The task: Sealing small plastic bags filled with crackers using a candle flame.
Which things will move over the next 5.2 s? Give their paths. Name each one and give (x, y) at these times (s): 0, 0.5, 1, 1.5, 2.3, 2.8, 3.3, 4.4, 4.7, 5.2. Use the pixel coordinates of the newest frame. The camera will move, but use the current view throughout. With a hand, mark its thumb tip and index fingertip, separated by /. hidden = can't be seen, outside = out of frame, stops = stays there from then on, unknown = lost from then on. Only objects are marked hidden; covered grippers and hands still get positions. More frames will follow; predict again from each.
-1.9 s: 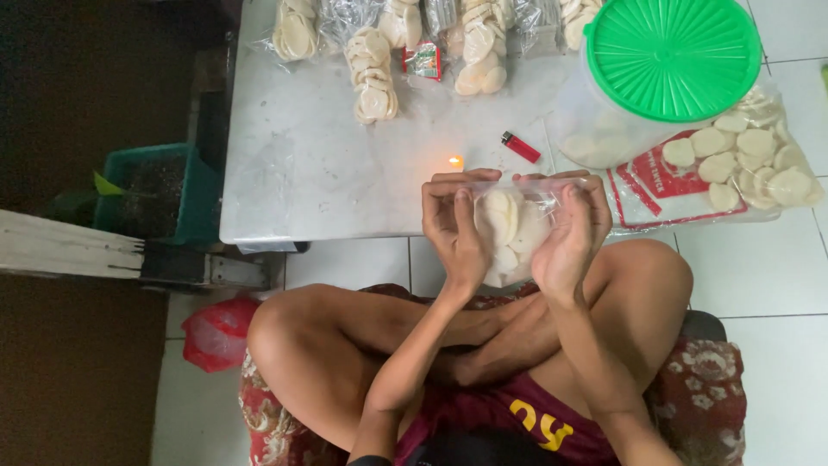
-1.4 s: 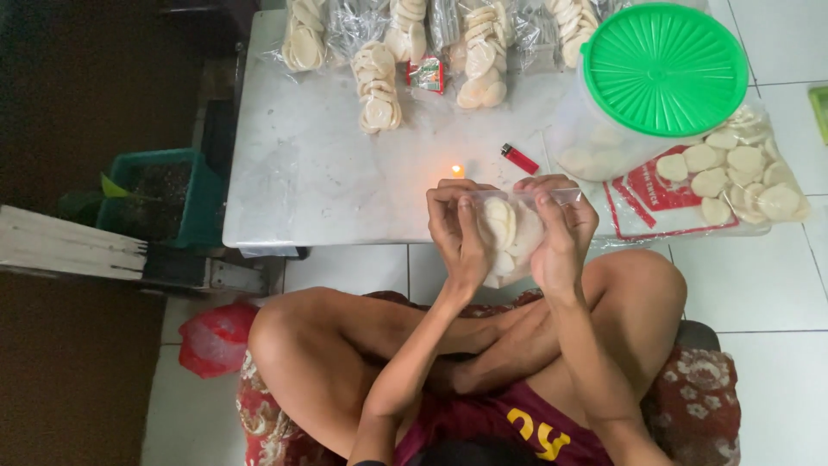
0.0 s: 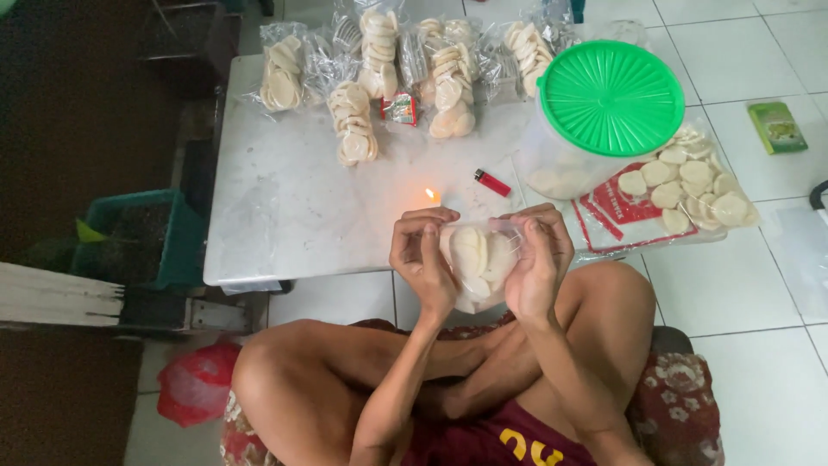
small clear plastic bag of crackers: (483, 263) (486, 253) (481, 251) (477, 253) (475, 254) (464, 255) stops
left hand: (428, 220)/(442, 226) (469, 223)/(467, 222) (446, 214)/(457, 218) (442, 226)/(444, 223) (445, 228)/(450, 228) (444, 249)/(447, 232) (435, 234)/(443, 233) (440, 235)/(447, 234) (439, 245)/(443, 251) (448, 247)/(423, 217)
right hand: (531, 219)/(519, 228) (530, 215)/(520, 225) (533, 212)/(524, 220) (526, 211)/(519, 217) (518, 215)/(512, 219) (487, 228)/(478, 224) (499, 221)/(492, 226) (507, 229)/(519, 222) (511, 232)/(514, 234) (496, 238)/(526, 220)

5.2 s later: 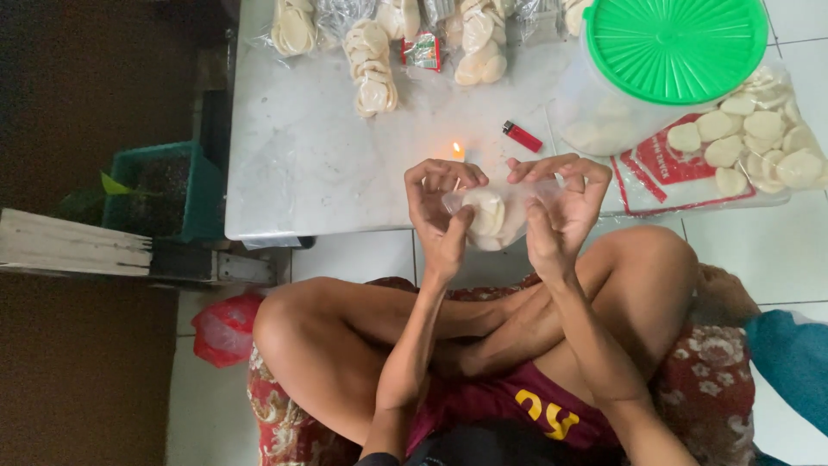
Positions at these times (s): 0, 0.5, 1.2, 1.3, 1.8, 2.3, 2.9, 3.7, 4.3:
small clear plastic bag of crackers: (494, 215) (494, 218) (501, 214) (506, 212) (501, 203) (495, 196) stops
left hand: (471, 204)/(444, 170) (466, 197)/(448, 171) (470, 195)/(468, 177) (477, 195)/(471, 170) (476, 182)/(480, 183) (464, 182)/(465, 188) (454, 176)/(458, 180) stops
right hand: (526, 195)/(562, 175) (530, 187)/(555, 179) (549, 177)/(564, 178) (553, 173)/(564, 175) (544, 171)/(543, 178) (535, 166)/(531, 172) (528, 163)/(525, 162) (528, 162)/(513, 161) (521, 160)/(517, 163)

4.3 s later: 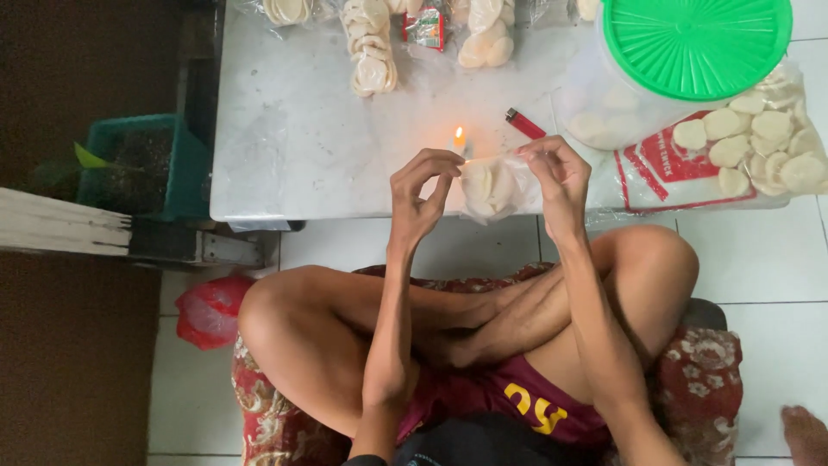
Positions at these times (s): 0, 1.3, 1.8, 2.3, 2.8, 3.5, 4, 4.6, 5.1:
left hand: (454, 167)/(463, 177) (446, 164)/(454, 167) (442, 171)/(452, 172) (443, 170)/(451, 172) (437, 170)/(445, 174) (489, 168)/(476, 162) (479, 164)/(479, 166) (456, 163)/(459, 166) (473, 168)/(467, 153)
right hand: (527, 154)/(523, 157) (536, 152)/(529, 155) (519, 159)/(518, 141) (526, 157)/(525, 161) (523, 157)/(523, 153) (519, 155)/(515, 161) (522, 154)/(519, 158) (529, 152)/(523, 157) (536, 150)/(528, 157)

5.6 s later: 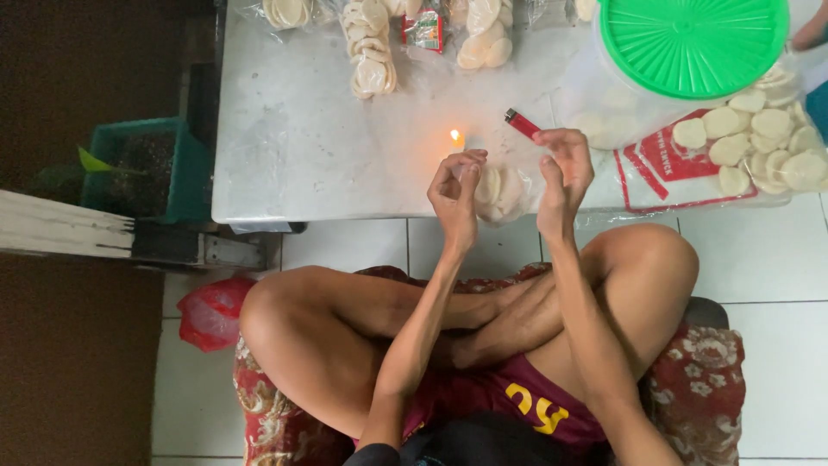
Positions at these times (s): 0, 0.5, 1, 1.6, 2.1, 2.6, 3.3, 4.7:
left hand: (476, 163)/(479, 165) (493, 170)/(495, 171) (496, 175)/(501, 175) (480, 169)/(486, 174) (463, 164)/(470, 167) (466, 166)/(472, 168) (461, 167)/(469, 170) (498, 180)/(493, 182)
right hand: (543, 154)/(541, 141) (502, 172)/(501, 172) (517, 176)/(520, 181) (541, 180)/(544, 182) (547, 173)/(555, 161) (534, 163)/(535, 169) (528, 166)/(529, 170) (514, 176)/(515, 178)

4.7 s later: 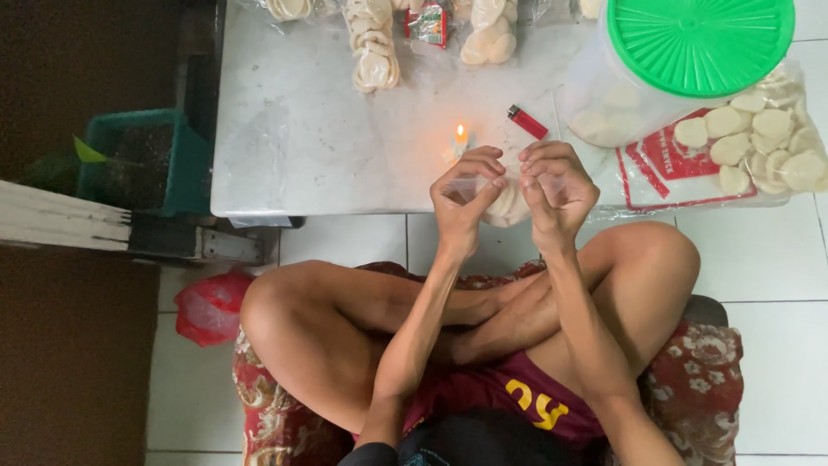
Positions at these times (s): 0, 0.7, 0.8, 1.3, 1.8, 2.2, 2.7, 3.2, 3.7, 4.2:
left hand: (505, 177)/(500, 179) (479, 167)/(479, 169) (476, 166)/(476, 167) (454, 163)/(458, 166) (471, 165)/(472, 171) (456, 177)/(452, 147) (497, 175)/(496, 178) (495, 178)/(498, 183) (477, 173)/(483, 176) (473, 172)/(481, 174)
right hand: (522, 172)/(523, 175) (529, 161)/(525, 171) (530, 160)/(526, 170) (542, 155)/(536, 167) (548, 155)/(542, 166) (558, 154)/(552, 164) (544, 162)/(538, 171) (536, 177)/(536, 177) (562, 164)/(558, 166) (550, 174)/(543, 158)

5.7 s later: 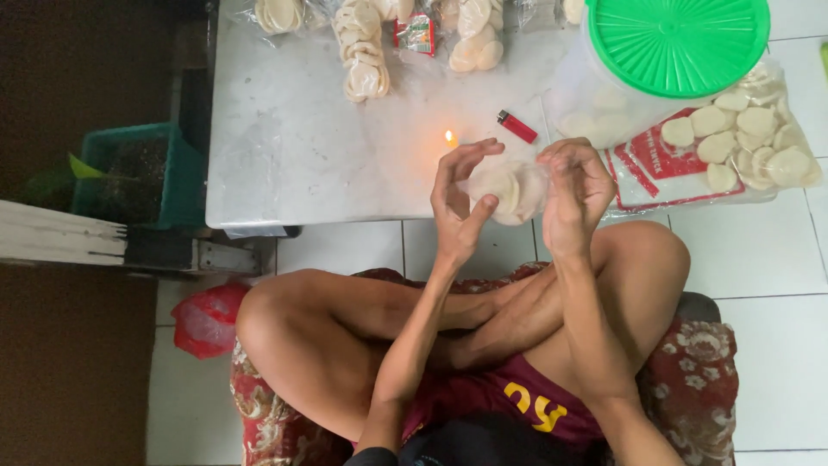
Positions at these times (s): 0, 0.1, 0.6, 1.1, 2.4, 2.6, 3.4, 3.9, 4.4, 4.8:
small clear plastic bag of crackers: (505, 189) (505, 196) (496, 200) (488, 201) (492, 197) (503, 198) (495, 203) (499, 197) (512, 191) (504, 190)
left hand: (499, 197)/(481, 144) (493, 188)/(489, 163) (467, 178)/(473, 184) (460, 177)/(469, 181) (421, 168)/(436, 174) (446, 184)/(435, 149) (457, 173)/(477, 182) (447, 167)/(465, 172) (497, 189)/(486, 145) (491, 182)/(477, 151)
right hand: (557, 156)/(552, 163) (551, 158)/(546, 166) (552, 158)/(544, 167) (519, 195)/(508, 167) (538, 165)/(530, 172) (541, 164)/(535, 172) (534, 162)/(523, 174) (541, 159)/(530, 170) stops

